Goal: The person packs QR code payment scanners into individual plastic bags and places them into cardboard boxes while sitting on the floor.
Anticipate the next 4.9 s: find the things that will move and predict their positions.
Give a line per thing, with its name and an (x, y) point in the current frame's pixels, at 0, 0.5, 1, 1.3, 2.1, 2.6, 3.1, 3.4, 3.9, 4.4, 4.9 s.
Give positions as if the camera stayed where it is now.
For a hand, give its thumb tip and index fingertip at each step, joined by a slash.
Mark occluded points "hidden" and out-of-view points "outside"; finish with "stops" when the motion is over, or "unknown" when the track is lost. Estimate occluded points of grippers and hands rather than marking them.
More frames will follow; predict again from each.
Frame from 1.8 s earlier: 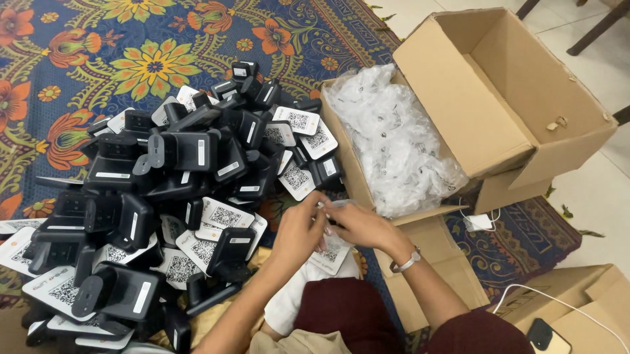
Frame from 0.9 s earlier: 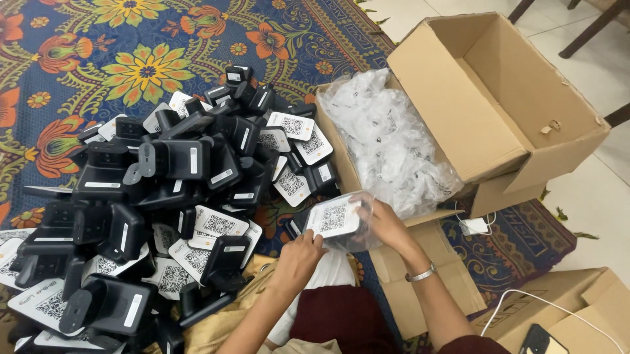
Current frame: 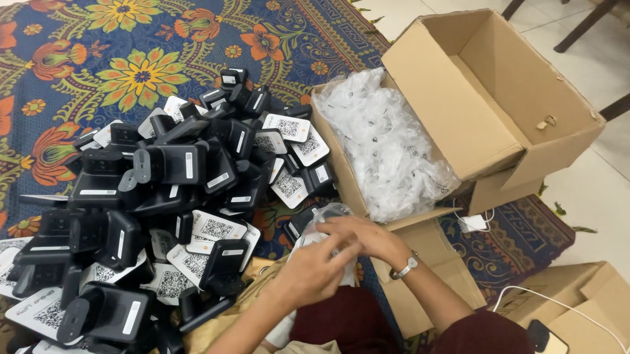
QR code payment scanner: (320, 246) (325, 259) (323, 259) (322, 260) (323, 261) (327, 259) (328, 265) (342, 264) (241, 273) outside outside
clear plastic bag: (327, 224) (328, 244) (330, 236) (332, 234) (327, 250) (328, 251) (328, 262) (342, 264) (242, 267) outside outside
left hand: (336, 270)/(356, 247) (299, 232)/(322, 221) (300, 222)/(303, 212) (300, 219)/(296, 212) (330, 212)/(340, 211) (341, 225)/(345, 227) (348, 252)/(339, 234) (361, 245)/(344, 241) (203, 245)/(230, 253) outside/(35, 351) outside
right hand: (336, 247)/(319, 226) (336, 239)/(344, 236) (372, 238)/(373, 231) (378, 226)/(382, 221) (361, 241)/(349, 231) (334, 227)/(331, 224) (330, 235)/(324, 235) (362, 245)/(356, 239) (275, 298)/(287, 254) outside/(95, 311) outside

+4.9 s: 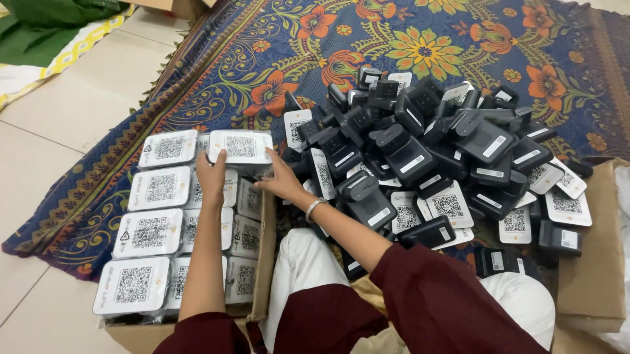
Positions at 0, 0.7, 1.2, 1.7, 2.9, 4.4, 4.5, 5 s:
clear plastic bag: hidden hidden hidden (603, 238) (549, 198) (463, 185) (465, 187) (481, 199)
left hand: (224, 151)/(217, 150) (233, 151)/(211, 140) (423, 147)/(422, 136) (561, 219)/(564, 206) (531, 186)/(525, 192) (448, 158)/(432, 159) (453, 157)/(439, 158) (459, 180)/(452, 162)
right hand: (254, 184)/(266, 146) (272, 187)/(264, 155) (428, 170)/(428, 158) (587, 238)/(614, 226) (548, 206)/(566, 189) (505, 206)/(487, 204) (506, 206)/(488, 204) (509, 207)/(509, 187)

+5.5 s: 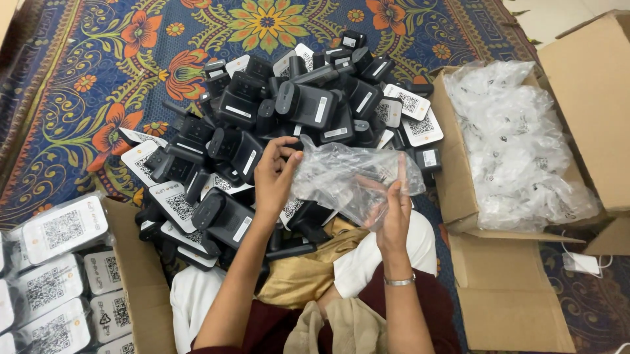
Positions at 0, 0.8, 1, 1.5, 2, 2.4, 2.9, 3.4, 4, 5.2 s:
QR code payment scanner: hidden hidden hidden hidden hidden hidden (375, 189) (403, 230) (430, 224) (391, 228)
clear plastic bag: (354, 180) (347, 177) (341, 176) (338, 179) (322, 185) (348, 198) (337, 199) (343, 203) (350, 199) (355, 223)
left hand: (301, 154)/(296, 142) (298, 138)/(295, 147) (291, 135)/(287, 150) (280, 133)/(280, 149) (366, 192)/(345, 170) (340, 187)/(337, 184) (322, 187)/(327, 182) (371, 207)/(368, 194) (361, 211)/(375, 203) (355, 221)/(371, 187)
right hand: (399, 181)/(405, 156) (393, 185)/(404, 153) (398, 187)/(390, 163) (390, 188)/(392, 162) (394, 209)/(366, 197) (378, 183)/(381, 180) (372, 186)/(381, 178) (404, 223)/(430, 209) (424, 250)/(436, 232) (420, 217)/(406, 218)

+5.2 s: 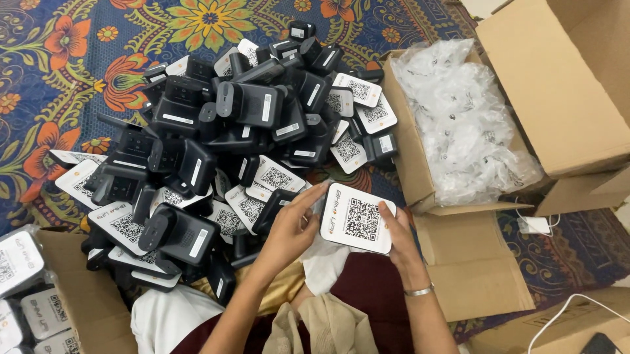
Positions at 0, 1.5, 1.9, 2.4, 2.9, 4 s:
QR code payment scanner: (358, 218) (390, 237) (381, 236) (386, 239) (384, 239) (373, 241)
clear plastic bag: (317, 221) (395, 219) (386, 210) (395, 206) (390, 205) (374, 230)
left hand: (317, 219)/(329, 183) (373, 216)/(397, 193) (359, 194)/(367, 183) (354, 184)/(355, 174) (367, 204)/(341, 157) (369, 214)/(374, 191)
right hand: (384, 205)/(372, 207) (397, 212)/(390, 209) (396, 214)/(399, 210) (449, 198)/(453, 191) (411, 227)/(419, 183) (376, 207)/(367, 201)

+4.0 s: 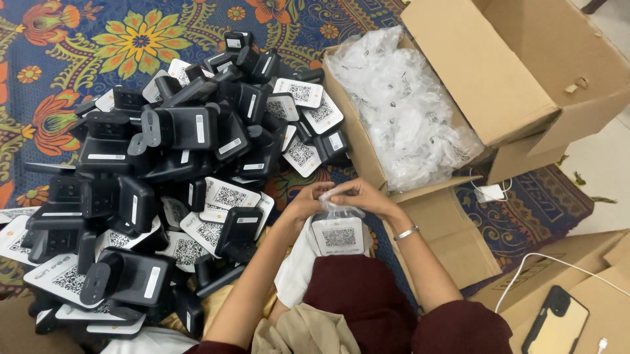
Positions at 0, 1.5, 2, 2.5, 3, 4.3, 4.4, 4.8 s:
QR code payment scanner: (339, 236) (76, 337) outside outside outside hidden hidden hidden
clear plastic bag: (338, 225) (78, 328) outside outside outside hidden hidden hidden
left hand: (331, 210)/(334, 186) (75, 318)/(110, 301) outside outside outside (335, 172)/(328, 157) (322, 172)/(313, 159) (287, 185)/(287, 174)
right hand: (333, 202)/(325, 199) (176, 330)/(159, 268) outside outside (58, 320)/(29, 296) (384, 142)/(391, 129) (384, 149)/(387, 136) (303, 211)/(294, 198)

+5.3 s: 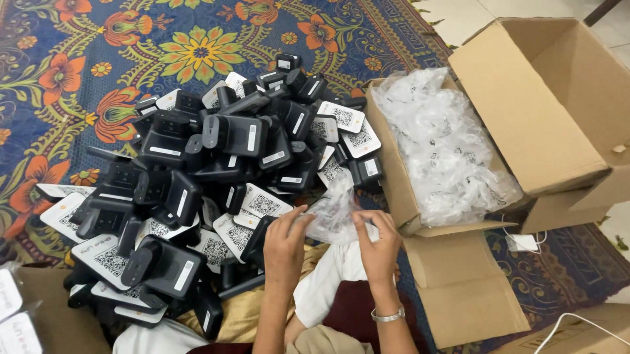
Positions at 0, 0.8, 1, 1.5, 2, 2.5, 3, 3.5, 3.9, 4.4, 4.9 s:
clear plastic bag: (335, 216) (291, 251) (296, 255) (300, 238) (306, 233) (301, 250) (299, 246) (282, 251) (237, 235) (239, 249) (253, 246)
QR code payment scanner: (258, 241) (258, 241) (258, 241) (258, 241) (258, 241) (258, 241) (258, 241) (258, 241) (258, 241) (272, 223) (298, 241)
left hand: (299, 231)/(307, 214) (234, 238)/(236, 240) (241, 239)/(245, 241) (238, 237)/(243, 234) (246, 240)/(249, 237) (244, 237)/(249, 246) (246, 232)/(232, 230) (307, 238)/(303, 235) (213, 236)/(209, 232) (210, 244)/(213, 240) (233, 238)/(229, 232)
right hand: (355, 217)/(359, 213) (321, 239)/(317, 229) (327, 242)/(314, 237) (348, 224)/(330, 203) (360, 225)/(349, 198) (344, 231)/(326, 209) (348, 239)/(332, 210) (340, 237)/(313, 226) (333, 216)/(322, 215) (275, 208)/(278, 206) (309, 222)/(310, 233)

